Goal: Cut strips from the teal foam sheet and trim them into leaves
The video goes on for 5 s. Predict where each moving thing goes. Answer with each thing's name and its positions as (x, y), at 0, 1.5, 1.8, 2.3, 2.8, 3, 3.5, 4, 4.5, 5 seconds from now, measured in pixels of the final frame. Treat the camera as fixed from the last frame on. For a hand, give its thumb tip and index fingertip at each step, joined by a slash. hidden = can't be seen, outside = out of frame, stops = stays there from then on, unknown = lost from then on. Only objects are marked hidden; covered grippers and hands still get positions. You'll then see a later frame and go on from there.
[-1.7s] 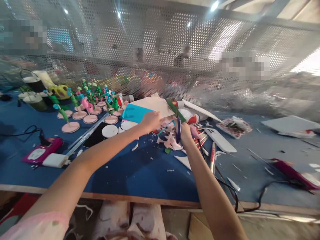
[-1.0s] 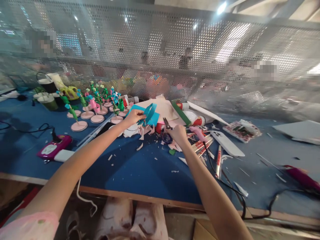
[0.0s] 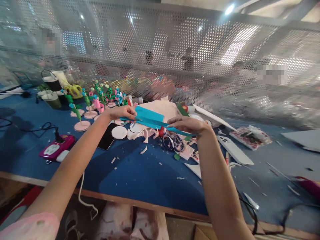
teal foam strip: (155, 124) (164, 111) (161, 116) (160, 112) (156, 110) (156, 111) (155, 114) (154, 114) (152, 112) (157, 113)
left hand: (137, 121)/(134, 123) (153, 119)/(155, 122) (156, 124)/(155, 126) (153, 114)/(149, 119) (151, 113)/(148, 117) (151, 114)/(149, 117) (153, 114)/(148, 118) (154, 115)/(152, 111) (148, 109)/(148, 105) (154, 116)/(157, 114)
right hand: (167, 127)/(166, 127) (158, 112)/(158, 114) (158, 112)/(158, 115) (163, 107)/(164, 113) (159, 107)/(160, 114) (157, 109)/(158, 110) (152, 121)/(152, 120) (154, 112)/(154, 114) (153, 113)/(152, 117) (159, 108)/(159, 112)

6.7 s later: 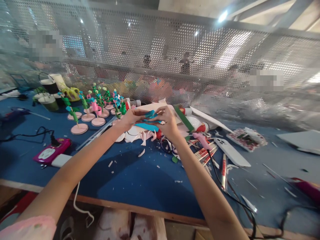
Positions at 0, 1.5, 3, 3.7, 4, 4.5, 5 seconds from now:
teal foam strip: (151, 115) (126, 106) (155, 129) (158, 130) (154, 129) (149, 134) (150, 131)
left hand: (149, 117)/(149, 113) (137, 108)/(136, 109) (145, 128)/(144, 129) (147, 131)/(145, 132) (148, 133)/(147, 134) (149, 133)/(144, 129) (149, 136)/(149, 127)
right hand: (148, 121)/(150, 123) (159, 123)/(159, 123) (160, 124)/(158, 128) (158, 122)/(155, 129) (156, 126)/(158, 131) (146, 139)/(149, 140) (150, 128)/(151, 140)

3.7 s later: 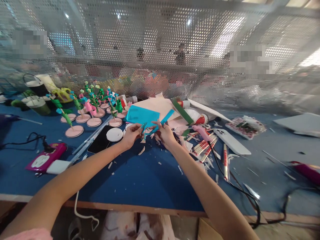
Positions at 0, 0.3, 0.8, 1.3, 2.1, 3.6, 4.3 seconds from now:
teal foam strip: (156, 127) (153, 126) (147, 131) (149, 128) (149, 127) (148, 121) (149, 125)
left hand: (145, 128)/(143, 130) (146, 130)/(145, 132) (147, 130)/(142, 127) (148, 133)/(147, 124) (146, 126)/(145, 117) (144, 121)/(138, 124) (146, 123)/(139, 126)
right hand: (156, 118)/(153, 125) (154, 123)/(157, 128) (144, 137)/(148, 137) (148, 125)/(151, 137) (148, 126)/(146, 129) (153, 124)/(154, 124) (157, 121)/(154, 123)

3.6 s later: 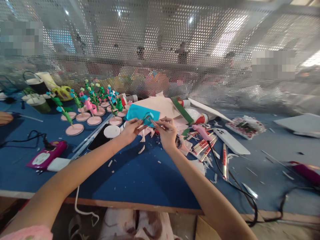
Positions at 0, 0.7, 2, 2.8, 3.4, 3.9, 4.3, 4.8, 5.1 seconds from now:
teal foam strip: (148, 120) (149, 124) (149, 126) (149, 125) (149, 127) (150, 122) stops
left hand: (144, 119)/(138, 123) (146, 122)/(139, 124) (152, 127)/(150, 124) (147, 122)/(147, 125) (148, 129)/(148, 128) (148, 125)/(147, 121) (152, 129)/(151, 127) (151, 129)/(149, 132) (149, 129)/(149, 131)
right hand: (153, 123)/(154, 123) (157, 120)/(154, 122) (152, 125)/(155, 127) (153, 124)/(156, 127) (150, 126)/(153, 129) (155, 120)/(153, 127) (150, 123)/(150, 122) (149, 125)/(148, 126) (146, 126)/(147, 127)

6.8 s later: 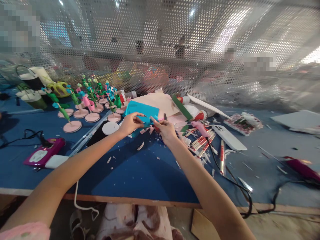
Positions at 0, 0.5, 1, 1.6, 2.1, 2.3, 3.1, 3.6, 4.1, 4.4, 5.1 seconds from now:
teal foam strip: (146, 123) (145, 127) (147, 131) (146, 124) (147, 123) (147, 124) (145, 124) (145, 124) (148, 123) stops
left hand: (145, 127)/(144, 117) (146, 133)/(147, 124) (146, 135)/(152, 123) (149, 127)/(149, 121) (147, 127)/(148, 121) (147, 129)/(148, 123) (146, 130)/(153, 119) (149, 128)/(151, 118) (150, 128)/(151, 118) (151, 126)/(150, 116) (147, 122)/(150, 117)

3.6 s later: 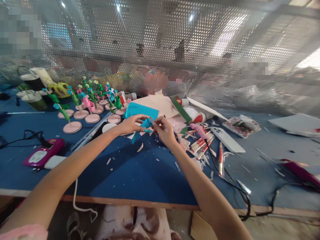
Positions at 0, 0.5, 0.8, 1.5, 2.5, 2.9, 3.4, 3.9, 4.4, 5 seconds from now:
teal foam strip: (145, 125) (148, 125) (148, 126) (150, 126) (147, 124) (147, 124) (150, 124) (153, 121) (146, 123) (145, 134)
left hand: (148, 130)/(151, 119) (150, 129)/(150, 119) (150, 128)/(150, 118) (147, 123)/(150, 119) (149, 119)/(144, 113) (148, 117)/(142, 113) (145, 118)/(141, 114) (147, 124)/(144, 120) (146, 122)/(141, 121) (148, 134)/(149, 137)
right hand: (152, 122)/(155, 126) (154, 120)/(157, 125) (154, 119)/(158, 125) (157, 118)/(160, 124) (151, 122)/(150, 123) (149, 128)/(147, 123) (152, 124)/(150, 119) (164, 115)/(158, 116) (147, 124)/(148, 123) (163, 114)/(162, 121)

